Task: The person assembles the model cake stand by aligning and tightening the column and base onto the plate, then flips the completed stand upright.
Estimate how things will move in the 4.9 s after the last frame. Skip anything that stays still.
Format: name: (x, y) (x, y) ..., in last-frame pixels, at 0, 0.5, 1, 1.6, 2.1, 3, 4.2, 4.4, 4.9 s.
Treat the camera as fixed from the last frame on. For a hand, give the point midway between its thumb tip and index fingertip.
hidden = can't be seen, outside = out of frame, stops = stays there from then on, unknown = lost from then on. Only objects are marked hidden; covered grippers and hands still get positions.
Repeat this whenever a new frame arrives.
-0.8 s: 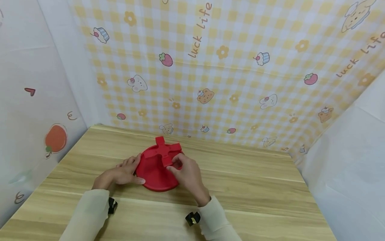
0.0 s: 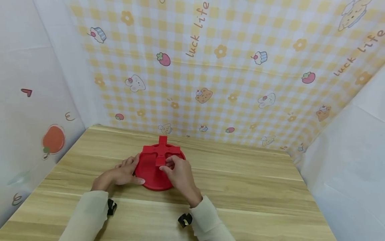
red round cake stand plate with column: (159, 169) (159, 169) (159, 169) (159, 169) (159, 169) (170, 170) (187, 161) (188, 159) (190, 158)
red cross-shaped stand base: (162, 150) (162, 150) (162, 150) (162, 150) (162, 150) (171, 152) (191, 134) (193, 133) (194, 131)
left hand: (139, 168) (139, 168) (140, 167) (140, 168) (139, 168) (152, 171) (165, 153) (166, 151) (168, 149)
right hand: (159, 166) (156, 166) (157, 167) (172, 170) (174, 169) (181, 169) (207, 160) (208, 158) (210, 156)

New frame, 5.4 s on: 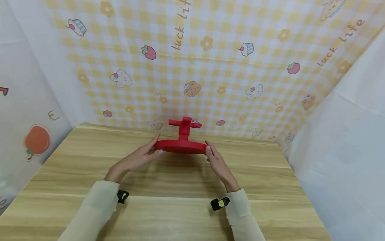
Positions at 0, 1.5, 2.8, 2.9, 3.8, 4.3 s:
red round cake stand plate with column: (182, 147) (178, 139) (180, 140) (180, 140) (184, 143) (185, 145)
red cross-shaped stand base: (185, 123) (180, 115) hidden hidden (181, 168) (182, 169)
left hand: (158, 142) (149, 137) (154, 134) (154, 134) (159, 135) (162, 138)

